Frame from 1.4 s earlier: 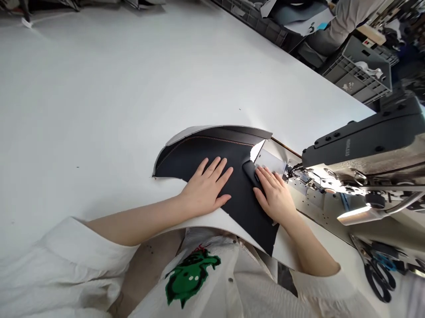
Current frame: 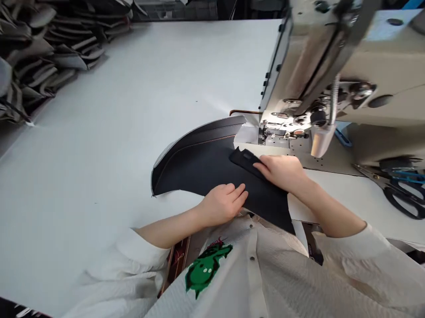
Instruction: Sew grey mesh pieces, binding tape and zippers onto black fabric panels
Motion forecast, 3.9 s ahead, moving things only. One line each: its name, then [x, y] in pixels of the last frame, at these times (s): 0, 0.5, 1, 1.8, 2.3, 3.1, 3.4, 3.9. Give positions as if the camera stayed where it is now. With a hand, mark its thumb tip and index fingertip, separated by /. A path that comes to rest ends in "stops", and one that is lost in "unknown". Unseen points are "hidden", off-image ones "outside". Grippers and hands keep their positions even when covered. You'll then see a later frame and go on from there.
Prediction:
black fabric panel: [212, 168] [210, 180] [210, 182] hidden hidden [227, 165] [228, 195] [253, 207]
grey mesh piece: hidden hidden hidden hidden outside [183, 215] [219, 150] [232, 149]
left hand: [243, 203]/[246, 193] [247, 206]/[249, 196] [249, 209]/[251, 202] unknown
right hand: [256, 165]/[264, 168] [246, 163]/[257, 159] [238, 160]/[253, 162] [392, 307]/[384, 289] outside [222, 195]/[213, 186] [234, 175]/[231, 163] [265, 179]/[265, 176]

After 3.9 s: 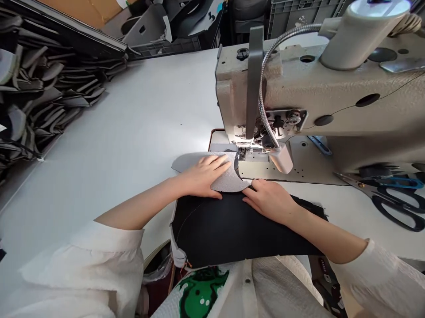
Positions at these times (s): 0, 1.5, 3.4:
black fabric panel: [236, 228] [243, 227] [237, 206]
grey mesh piece: [212, 170] [218, 166] [208, 141]
left hand: [221, 191]/[231, 165] [230, 184]/[242, 167] [228, 162]/[233, 160]
right hand: [247, 198]/[248, 194] [259, 193]/[261, 193] [251, 180]/[246, 174]

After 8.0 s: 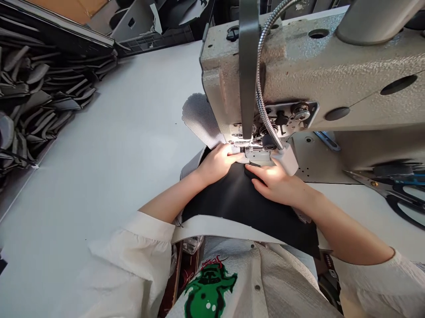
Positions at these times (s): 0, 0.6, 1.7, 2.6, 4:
black fabric panel: [236, 199] [242, 201] [225, 195] [218, 187] [211, 181]
grey mesh piece: [203, 122] [205, 121] [237, 152] [232, 148] [204, 112]
left hand: [235, 156]/[242, 154] [237, 159]/[244, 158] [234, 155]/[243, 158] [232, 152]/[240, 156] [229, 142]/[236, 147]
right hand: [255, 178]/[246, 166] [271, 174]/[247, 170] [250, 179]/[238, 177] [244, 175]/[234, 169] [241, 173]/[232, 162]

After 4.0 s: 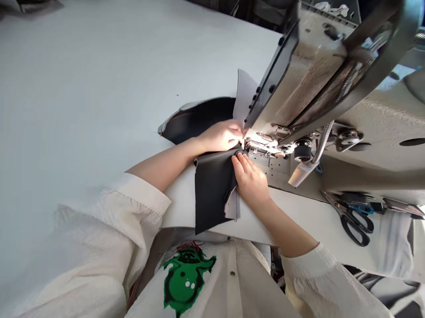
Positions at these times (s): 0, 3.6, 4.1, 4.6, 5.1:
black fabric panel: [212, 172] [168, 183] [168, 183] [168, 183] [174, 198]
grey mesh piece: [244, 99] [200, 137] stops
white striped binding tape: [396, 243] [300, 283] [340, 298] [259, 247] [243, 210]
left hand: [237, 138]/[241, 144] outside/[287, 300] [265, 296]/[259, 278] [242, 182]/[242, 183] [162, 228]/[183, 183]
right hand: [240, 171]/[233, 158] [309, 296]/[304, 303] unknown

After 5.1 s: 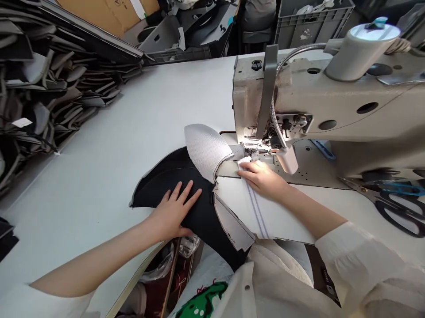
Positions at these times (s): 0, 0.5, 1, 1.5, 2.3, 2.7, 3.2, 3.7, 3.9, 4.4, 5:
black fabric panel: [196, 201] [247, 236] [258, 231] [268, 229] [272, 229] [275, 231] [273, 229] [275, 228] [276, 229] [284, 222] [285, 210]
grey mesh piece: [208, 150] [220, 164] [204, 167] [211, 169] [211, 169] [211, 169] [210, 168] [210, 168] [210, 169] [214, 163] [217, 157]
white striped binding tape: [256, 208] [251, 176] [246, 175] [248, 175] [245, 167] [245, 166] [243, 166] [244, 165] [243, 165] [247, 160] [252, 162]
left hand: [191, 227]/[202, 189] [220, 231]/[238, 212] [223, 190]/[234, 172] [237, 182]/[238, 169] [238, 183]/[244, 166] [237, 181]/[245, 166] [236, 180]/[240, 165] [236, 179]/[241, 164] [236, 179]/[241, 164] [240, 173]/[244, 160] [242, 168]/[247, 156]
right hand: [247, 177]/[237, 173] [250, 184]/[244, 170] [247, 184]/[244, 168] [256, 184]/[243, 168] [253, 179]/[242, 173] [252, 181]/[241, 175] [256, 181]/[243, 171] [250, 177]/[240, 169] [251, 180]/[240, 172] [256, 175]/[244, 168] [261, 167]/[251, 161]

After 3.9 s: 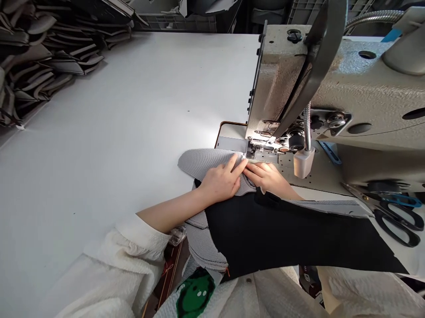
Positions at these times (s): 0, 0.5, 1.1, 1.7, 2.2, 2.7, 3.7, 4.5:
black fabric panel: [278, 234] [286, 227] [288, 214] [285, 216] [283, 206] [268, 204] [249, 196] [242, 196]
grey mesh piece: [209, 163] [214, 156] [218, 150] [219, 148] [219, 135] [224, 131] [229, 115] [233, 110]
white striped binding tape: [246, 162] [250, 157] [255, 159] stops
left hand: [237, 177]/[244, 160] [242, 171]/[247, 156] [245, 165]/[250, 153] [243, 184]/[249, 172] [244, 171]/[249, 162] [241, 173]/[251, 163] [235, 168]/[249, 161] [233, 164]/[249, 161]
right hand: [252, 178]/[241, 169] [259, 173]/[246, 165] [265, 166]/[254, 158] [266, 171]/[255, 163] [264, 161]/[254, 156] [259, 156]/[260, 164] [259, 162]/[260, 163] [258, 166]/[253, 159]

